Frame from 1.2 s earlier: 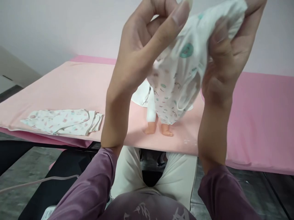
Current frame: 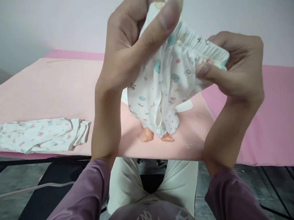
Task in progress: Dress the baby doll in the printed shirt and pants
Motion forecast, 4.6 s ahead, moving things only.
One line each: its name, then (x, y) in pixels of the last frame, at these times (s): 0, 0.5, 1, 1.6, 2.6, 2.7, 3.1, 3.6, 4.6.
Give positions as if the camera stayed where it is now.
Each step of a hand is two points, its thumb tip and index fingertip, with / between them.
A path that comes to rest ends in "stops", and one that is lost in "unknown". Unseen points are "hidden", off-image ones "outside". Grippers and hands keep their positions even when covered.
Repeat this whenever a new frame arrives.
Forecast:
white printed baby pants: (166, 76) (171, 82) (175, 87) (162, 81) (182, 67) (187, 61) (181, 70) (166, 111) (153, 127)
baby doll with white cloth body: (155, 115) (155, 115) (155, 115) (155, 115) (155, 115) (155, 115) (155, 115) (155, 115) (156, 101)
left hand: outside/(170, 32) outside/(166, 15) (171, 48)/(168, 41) (160, 41)/(157, 44) (162, 56)/(165, 63) (165, 63)/(165, 64) (173, 53)/(159, 77) (161, 116)/(157, 108) (138, 125)/(139, 122)
right hand: (195, 71)/(200, 70) (190, 62)/(195, 64) unknown

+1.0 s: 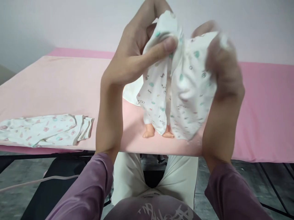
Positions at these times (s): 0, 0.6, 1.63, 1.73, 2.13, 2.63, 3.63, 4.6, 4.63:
white printed baby pants: (177, 82) (164, 77) (184, 63) (188, 58) (183, 66) (167, 106) (154, 124) (159, 120) (159, 120)
baby doll with white cloth body: (156, 111) (156, 111) (156, 111) (156, 111) (156, 111) (156, 111) (157, 98) (158, 93) (158, 93)
left hand: (173, 44)/(171, 38) (163, 38)/(159, 41) (164, 52)/(166, 60) (167, 60)/(167, 61) (175, 49)/(161, 74) (163, 111)/(159, 103) (140, 122)/(141, 119) (167, 109)/(165, 110) (167, 109)/(165, 109)

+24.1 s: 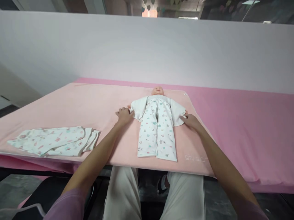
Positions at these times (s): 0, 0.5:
left hand: (133, 111)/(129, 114) (146, 116)/(147, 112)
right hand: (181, 116)/(185, 120) (165, 118)/(166, 115)

